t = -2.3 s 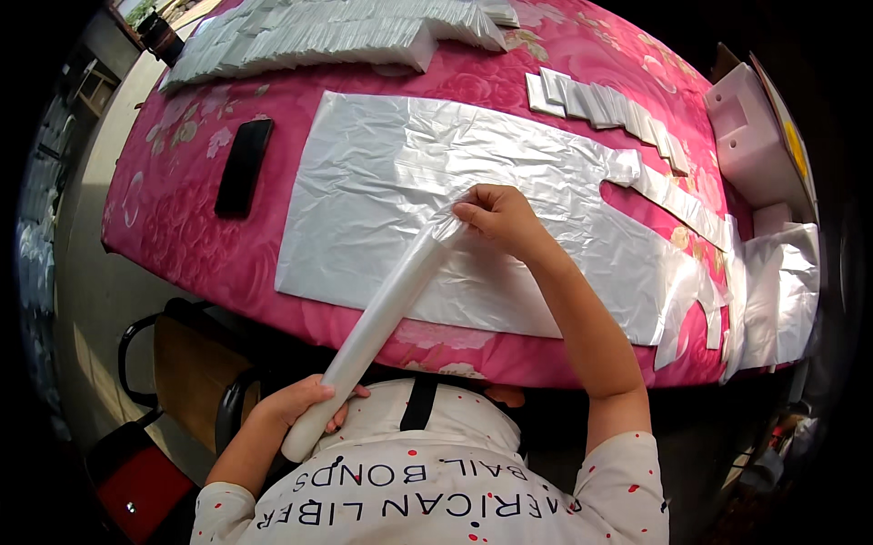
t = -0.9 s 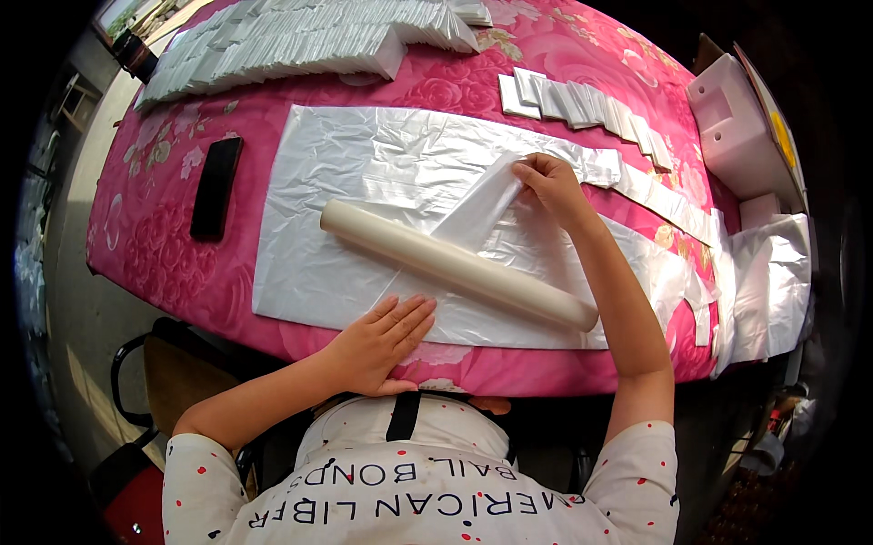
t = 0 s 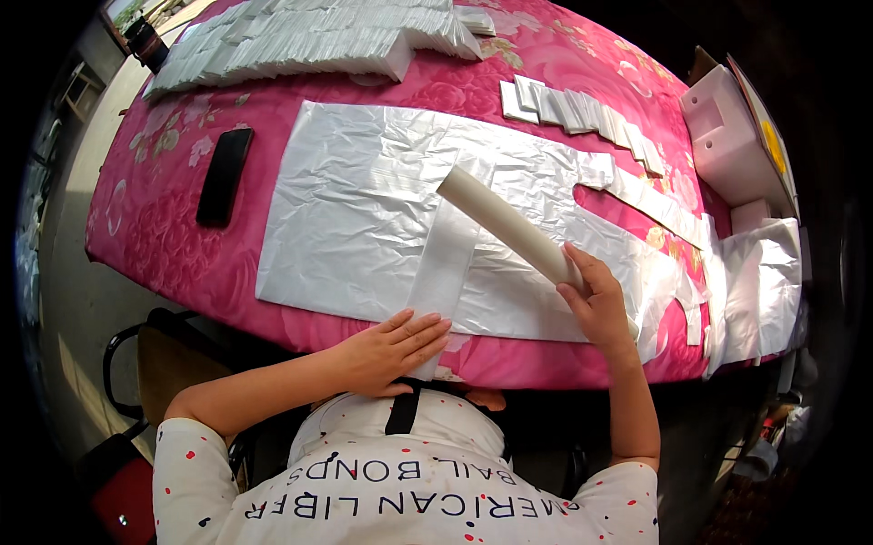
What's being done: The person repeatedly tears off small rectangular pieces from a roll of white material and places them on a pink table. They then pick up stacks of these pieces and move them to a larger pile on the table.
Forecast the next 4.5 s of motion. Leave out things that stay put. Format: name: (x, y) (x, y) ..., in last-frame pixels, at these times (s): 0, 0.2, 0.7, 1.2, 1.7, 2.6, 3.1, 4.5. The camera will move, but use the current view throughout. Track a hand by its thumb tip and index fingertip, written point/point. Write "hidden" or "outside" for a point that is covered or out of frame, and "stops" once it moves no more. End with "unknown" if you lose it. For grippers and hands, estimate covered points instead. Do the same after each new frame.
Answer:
white plastic pipe: (516, 232) (488, 308) (463, 162) (467, 174) stops
folded white plastic bag strip: (445, 266) (448, 258) (446, 262) (444, 279) (447, 297) (454, 244) (451, 253) (456, 252)
left hand: (414, 392)/(447, 343) (422, 378)/(457, 356) (425, 379)/(462, 363) (415, 385)/(445, 368) (434, 338)/(440, 282) (448, 305)/(449, 246) (429, 301)/(450, 274) (470, 298)/(447, 223)
right hand: (563, 287)/(568, 243) (515, 324)/(499, 292) (480, 177)/(467, 147) (466, 327)/(434, 301) (467, 309)/(454, 290) (465, 275)/(459, 237) (477, 278)/(458, 261) (457, 268)/(473, 273)

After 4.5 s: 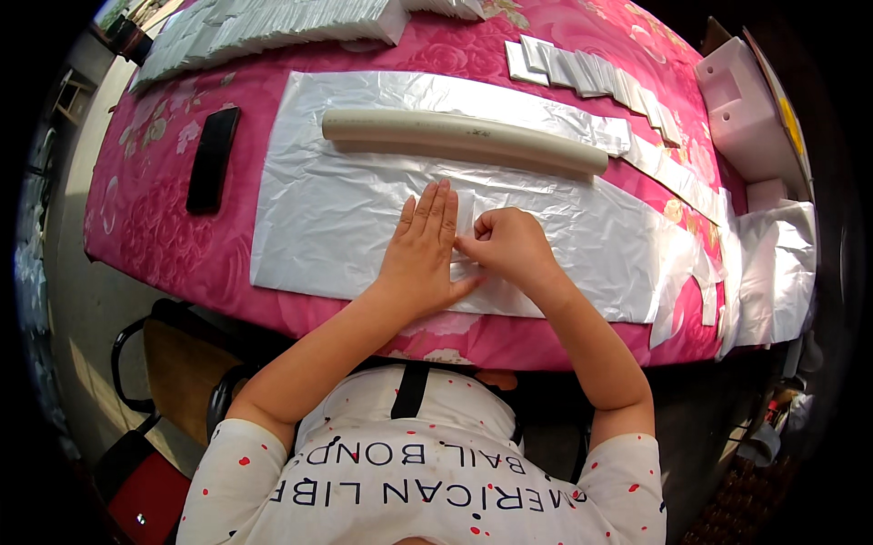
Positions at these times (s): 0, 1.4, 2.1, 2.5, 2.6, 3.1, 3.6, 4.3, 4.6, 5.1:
folded white plastic bag strip: (461, 225) (394, 344) hidden hidden hidden hidden hidden hidden hidden hidden
stack of folded white bags: (595, 78) (595, 78) (580, 88) (548, 76) (543, 75) (536, 142) (494, 250) (478, 260) (483, 249) (490, 260)
left hand: (477, 274)/(450, 194) (383, 349)/(384, 329) (507, 63)/(479, 66) (558, 58)/(543, 70) (559, 59)/(546, 69) (542, 191)/(506, 125) (502, 308)/(463, 187) (478, 284)/(468, 209) (467, 282)/(425, 179) (476, 307)/(449, 208)
right hand: (462, 242)/(480, 247) (418, 327)/(416, 320) (653, 121)/(658, 126) (567, 67)/(572, 75) (554, 67)/(562, 73) (527, 191)/(552, 129) (472, 296)/(526, 203) (489, 276)/(471, 198) (486, 275)/(485, 199) (479, 292)/(529, 199)

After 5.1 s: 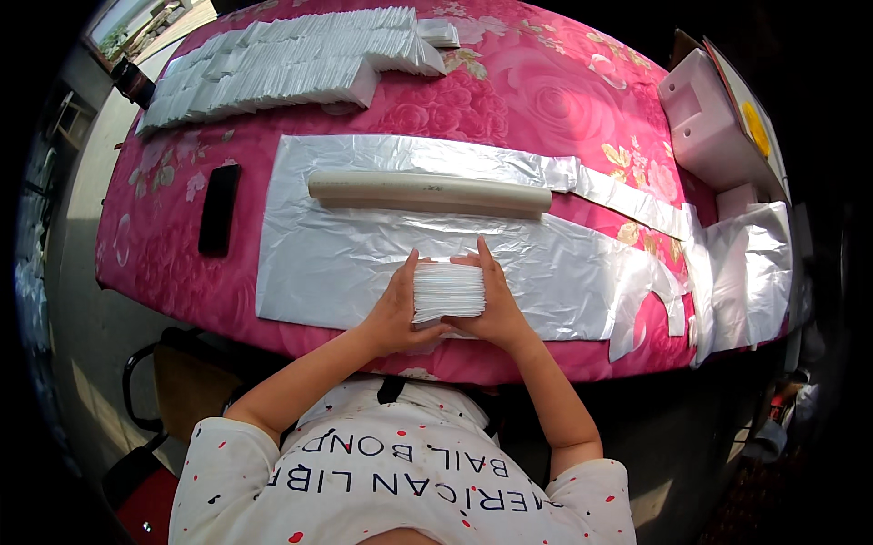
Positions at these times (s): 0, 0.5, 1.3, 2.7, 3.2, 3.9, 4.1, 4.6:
stack of folded white bags: (449, 292) (457, 243) (382, 80) stops
small stack of folded white bags: (438, 33) (438, 33) (438, 33) (438, 33) (438, 33) (439, 26) (419, 22) (420, 23)
left hand: (445, 331)/(415, 251) (450, 284)/(432, 209) (390, 131)/(357, 132) (387, 129)/(357, 123) (372, 178)/(363, 135) (348, 200)/(333, 155) stops
right hand: (446, 319)/(482, 238) (470, 265)/(471, 196) (407, 133)/(420, 102) (435, 107)/(447, 76) (473, 47)/(476, 60) (446, 30)/(462, 30) (424, 24)/(440, 29) (450, 28)/(455, 31)

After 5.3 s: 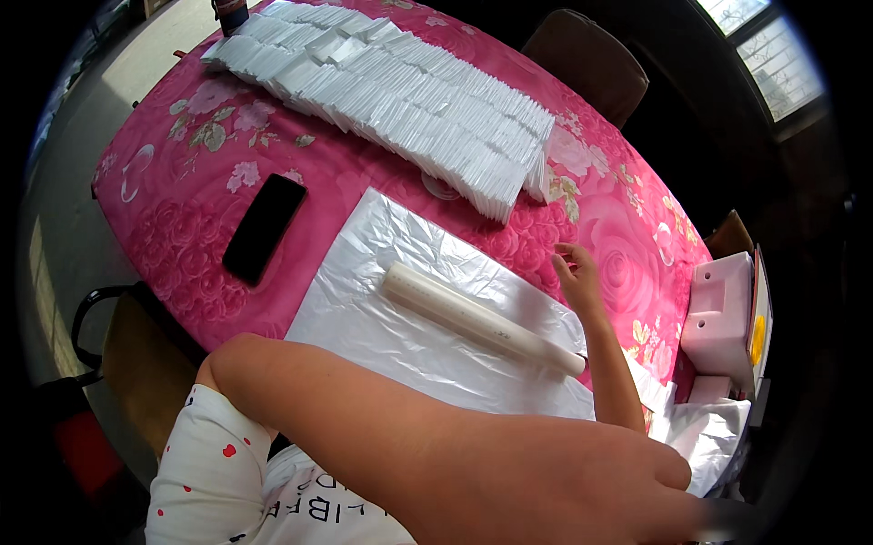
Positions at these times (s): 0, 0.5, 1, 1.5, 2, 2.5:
thin bunch of folded white bags: (540, 178) (540, 178) (544, 172) (540, 172) (537, 173) (535, 201)
left hand: outside outside outside (485, 513)/(532, 516) (441, 439)/(483, 427) (402, 414)/(436, 399)
right hand: (557, 254)/(559, 243) (533, 205)/(559, 188) (530, 202)/(550, 176) (533, 193)/(554, 166) (531, 193)/(546, 172) (527, 219)/(536, 200)

